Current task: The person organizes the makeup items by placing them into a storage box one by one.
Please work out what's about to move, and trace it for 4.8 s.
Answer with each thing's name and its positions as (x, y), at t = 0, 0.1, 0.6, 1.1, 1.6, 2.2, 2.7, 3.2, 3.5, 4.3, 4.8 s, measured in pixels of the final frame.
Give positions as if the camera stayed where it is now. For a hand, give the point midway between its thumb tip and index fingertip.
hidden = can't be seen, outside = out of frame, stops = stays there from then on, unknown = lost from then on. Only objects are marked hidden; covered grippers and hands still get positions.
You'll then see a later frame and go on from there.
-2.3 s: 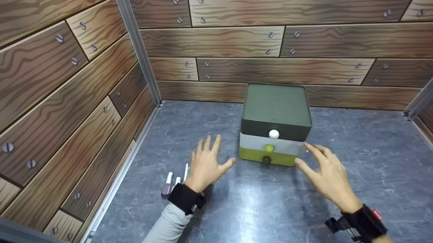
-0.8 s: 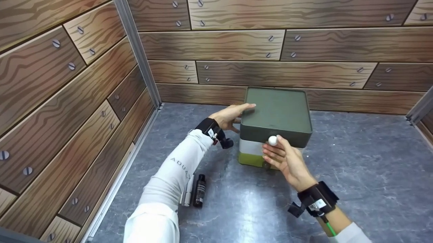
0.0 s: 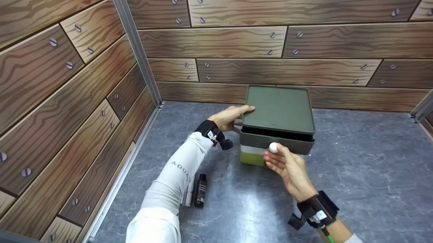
dark green drawer with white knob: (276, 140) (276, 142) (279, 149) (278, 156) (275, 161) stops
purple nail polish bottle: (165, 195) (165, 195) (165, 195) (165, 195) (165, 195) (165, 195) (165, 195) (165, 195) (165, 195) (167, 177) (183, 159)
left hand: (260, 115) (260, 115) (260, 113) (260, 114) (260, 114) (236, 116) (194, 150) (182, 180) (179, 182) (179, 168) (198, 150)
right hand: (279, 148) (279, 151) (281, 166) (280, 179) (276, 189) (272, 188) stops

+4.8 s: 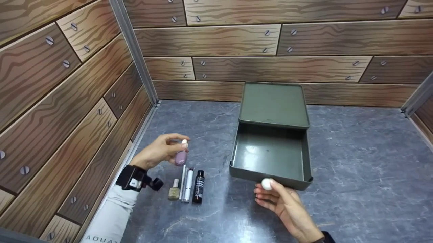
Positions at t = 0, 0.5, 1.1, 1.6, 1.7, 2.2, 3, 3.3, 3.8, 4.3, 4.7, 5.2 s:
purple nail polish bottle: (181, 155) (207, 145) (242, 140) (266, 146) (270, 145) (278, 153) (278, 163) (282, 164) stops
left hand: (196, 146) (218, 137) (252, 133) (276, 137) (279, 137) (286, 144) (286, 151) (286, 146) (264, 130) (223, 135) (204, 154) (192, 171)

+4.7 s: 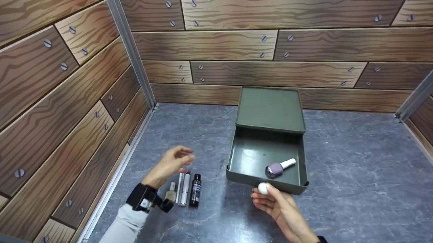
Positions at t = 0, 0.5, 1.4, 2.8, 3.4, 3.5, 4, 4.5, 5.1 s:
gold nail polish bottle: (170, 194) (170, 194) (171, 195) (172, 189) (186, 179) (188, 178) (197, 168) (220, 156) (242, 148)
left hand: (201, 157) (189, 175) (181, 189) (184, 180) (199, 170) (201, 169) (211, 158) (235, 147) (256, 141)

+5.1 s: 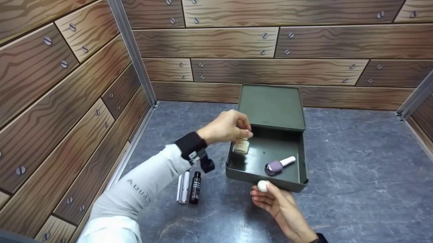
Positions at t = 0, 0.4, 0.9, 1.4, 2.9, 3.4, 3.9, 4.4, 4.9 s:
gold nail polish bottle: (242, 145) (248, 149) (258, 156) (263, 160) (260, 154) stops
left hand: (256, 138) (260, 144) (267, 149) (272, 153) (264, 109) (252, 107) (253, 117) stops
right hand: (267, 186) (267, 186) (267, 186) (267, 186) (266, 186) (266, 186) (268, 185) (270, 179) (271, 171)

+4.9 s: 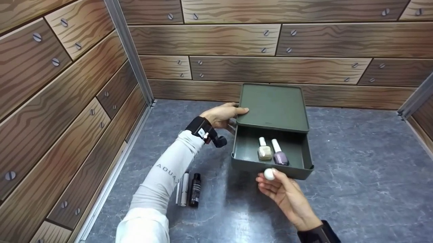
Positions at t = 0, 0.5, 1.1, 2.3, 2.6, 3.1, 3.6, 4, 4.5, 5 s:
dark green drawer with white knob: (272, 153) (271, 147) (271, 137) (271, 133) stops
white drawer with lime knob: hidden hidden (251, 147) (266, 147) (267, 147) (267, 149) (268, 155) (269, 159) (271, 162) (268, 167)
right hand: (273, 173) (271, 161) (274, 144) (272, 155) (271, 152) (269, 156) (270, 167) (270, 175) (272, 183) (267, 192)

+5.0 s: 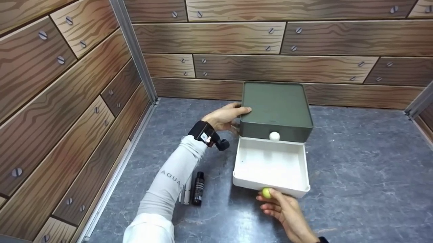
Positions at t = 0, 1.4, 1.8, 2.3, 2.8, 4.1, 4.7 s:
thin white makeup pencil: (179, 196) (179, 196) (179, 196) (185, 187) (184, 187) (208, 162) (241, 162)
left hand: (254, 112) (217, 137) (197, 160) (191, 173) (189, 173) (214, 151) (244, 152)

